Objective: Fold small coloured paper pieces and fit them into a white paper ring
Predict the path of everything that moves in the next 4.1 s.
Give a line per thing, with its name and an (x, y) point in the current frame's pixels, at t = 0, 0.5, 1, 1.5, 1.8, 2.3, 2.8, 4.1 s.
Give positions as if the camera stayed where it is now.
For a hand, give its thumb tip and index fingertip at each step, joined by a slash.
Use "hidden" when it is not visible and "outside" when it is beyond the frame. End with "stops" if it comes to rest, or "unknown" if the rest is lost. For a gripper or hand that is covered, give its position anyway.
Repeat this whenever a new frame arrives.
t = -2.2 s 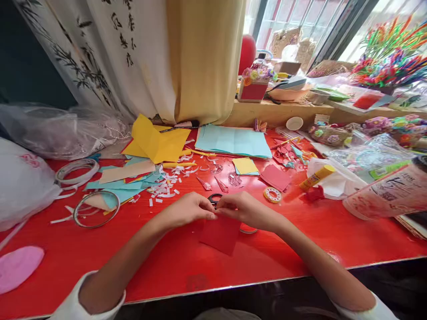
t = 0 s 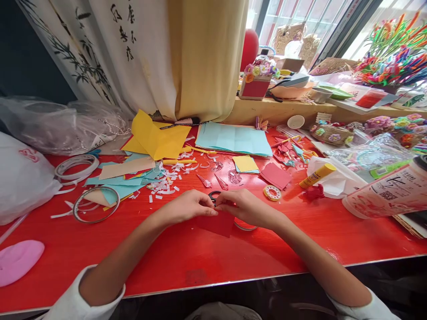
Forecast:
red paper piece: (216, 222) (216, 222) (216, 223) (216, 220) (216, 219) (217, 215) (216, 216) (215, 210)
left hand: (216, 213)/(213, 215) (217, 213)/(213, 215) (217, 212)/(211, 217) (218, 210)/(212, 212) (219, 209)/(214, 211) (219, 207)/(211, 216) (217, 207)/(213, 213) (219, 207)/(204, 217)
right hand: (219, 206)/(217, 210) (218, 207)/(218, 210) (219, 206)/(218, 208) (220, 203)/(217, 203) stops

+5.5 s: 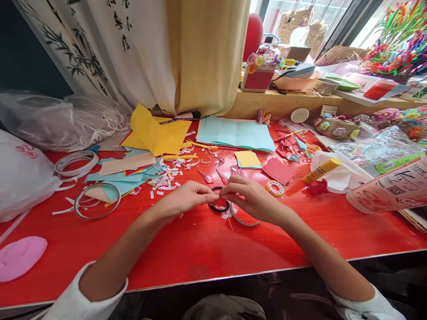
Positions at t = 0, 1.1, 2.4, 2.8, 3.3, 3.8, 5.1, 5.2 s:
red paper piece: (220, 196) (218, 190) (248, 156) (247, 152) (241, 152) (245, 153) (235, 160) (237, 159)
thin white tape ring: (245, 212) (245, 212) (251, 209) (239, 185) (239, 187) (243, 200) (238, 203) (239, 204)
left hand: (221, 198)/(218, 204) (221, 199)/(219, 204) (242, 213)/(242, 217) (225, 180)/(225, 188) (223, 182)/(229, 186) (233, 197)/(242, 188) (231, 203)/(235, 208) (234, 204)/(238, 202)
right hand: (224, 194)/(220, 199) (225, 192)/(220, 194) (252, 161)/(249, 171) (251, 158)/(245, 168) (248, 160)/(242, 171) (250, 160)/(244, 172) (240, 166)/(237, 178) (241, 165)/(238, 177)

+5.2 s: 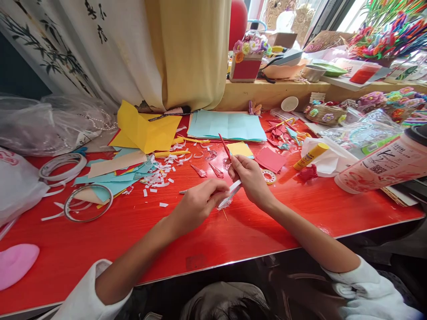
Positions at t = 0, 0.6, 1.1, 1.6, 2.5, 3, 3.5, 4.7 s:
red paper piece: (226, 150) (231, 144) (232, 144) (217, 160) (211, 159) (212, 158) (220, 148) (212, 161)
thin white tape ring: (229, 194) (235, 193) (236, 192) (221, 182) (219, 187) (225, 197) (226, 179) (229, 202)
left hand: (225, 195)/(229, 192) (228, 194)/(236, 195) (225, 194)/(228, 196) (216, 180)/(216, 181) (210, 184)/(215, 190) (214, 186)/(222, 184) (221, 174)/(218, 178) (226, 181)/(228, 184)
right hand: (231, 156)/(229, 169) (238, 153)/(234, 164) (240, 151)/(234, 160) (223, 167)/(220, 176) (221, 171)/(219, 170) (222, 167)/(219, 171) (231, 159)/(227, 159) (218, 166)/(226, 177)

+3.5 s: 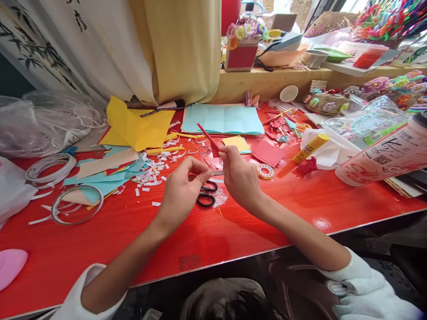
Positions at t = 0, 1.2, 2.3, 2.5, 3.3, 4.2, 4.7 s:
red paper piece: (211, 142) (202, 157) (217, 143) (212, 148) (205, 169) (223, 138) (210, 156)
thin white tape ring: (216, 176) (220, 201) (222, 189) (217, 191) (207, 201) outside (28, 227)
thin white tape ring: (77, 204) (77, 204) (77, 204) (77, 204) (77, 204) (77, 204) (76, 193)
left hand: (212, 171)/(209, 176) (217, 178)/(220, 181) (216, 183)/(220, 176) (215, 186)/(218, 184) (225, 195)/(220, 210) (28, 221)/(40, 212) (73, 211)/(78, 211)
right hand: (222, 154)/(219, 155) (209, 162)/(218, 174) (223, 151)/(226, 166) (221, 157)/(222, 169) (212, 181)/(207, 182) (229, 150)/(227, 157) (217, 165)/(214, 176)

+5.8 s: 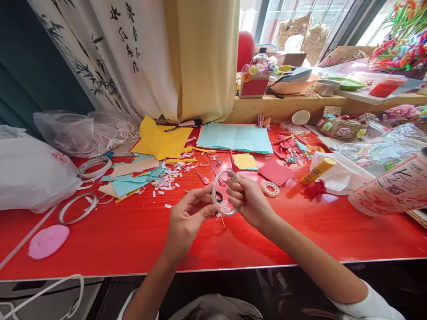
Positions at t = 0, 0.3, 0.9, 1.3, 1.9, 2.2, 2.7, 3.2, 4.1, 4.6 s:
red paper piece: (233, 164) (241, 157) (252, 152) (245, 151) (225, 163) (212, 174) (211, 175) (224, 160) (248, 149) (233, 153)
thin white tape ring: (227, 193) (227, 191) (231, 193) (219, 195) (222, 207) (222, 212) (221, 212) (230, 204) (238, 177) (231, 177)
left hand: (217, 206)/(213, 187) (211, 205)/(211, 187) (206, 202)/(213, 192) (203, 198)/(204, 193) (218, 210)/(226, 203) (219, 213)/(226, 212) (216, 215)/(226, 213) (209, 243)/(224, 199) (241, 175)/(241, 174) (240, 175)/(239, 173)
right hand: (232, 172)/(241, 184) (239, 168)/(244, 179) (248, 163)/(248, 174) (244, 165)/(240, 176) (232, 176)/(231, 187) (223, 186)/(220, 190) (225, 186)/(219, 187) (231, 168)/(232, 181) (248, 158)/(244, 168) (240, 166)/(237, 162)

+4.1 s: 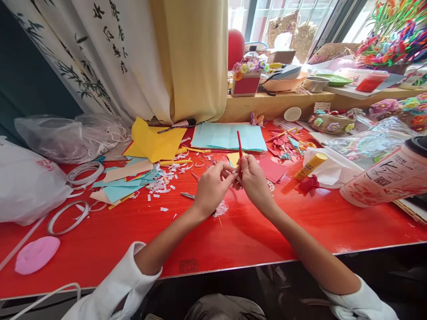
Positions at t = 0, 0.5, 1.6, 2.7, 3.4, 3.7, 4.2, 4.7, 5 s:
red paper piece: (240, 148) (226, 153) (217, 162) (220, 158) (227, 152) (227, 151) (220, 156) (215, 157) hidden
thin white tape ring: (232, 177) (225, 177) (224, 183) (225, 194) (226, 180) (227, 182) (227, 192) (226, 193) (223, 205)
left hand: (235, 174)/(235, 174) (234, 175)/(233, 173) (229, 176)/(224, 182) (225, 184)/(227, 183) (224, 170)/(228, 166) (231, 176)/(232, 177) (231, 179)/(229, 180) (224, 177)/(224, 180) (225, 184)/(225, 184)
right hand: (241, 157)/(238, 167) (233, 165)/(230, 162) (229, 172)/(226, 169) (224, 167)/(225, 176) (233, 164)/(231, 167) (233, 163)/(231, 167) (227, 169)/(227, 174) (226, 176)/(227, 179) (225, 191)/(226, 185)

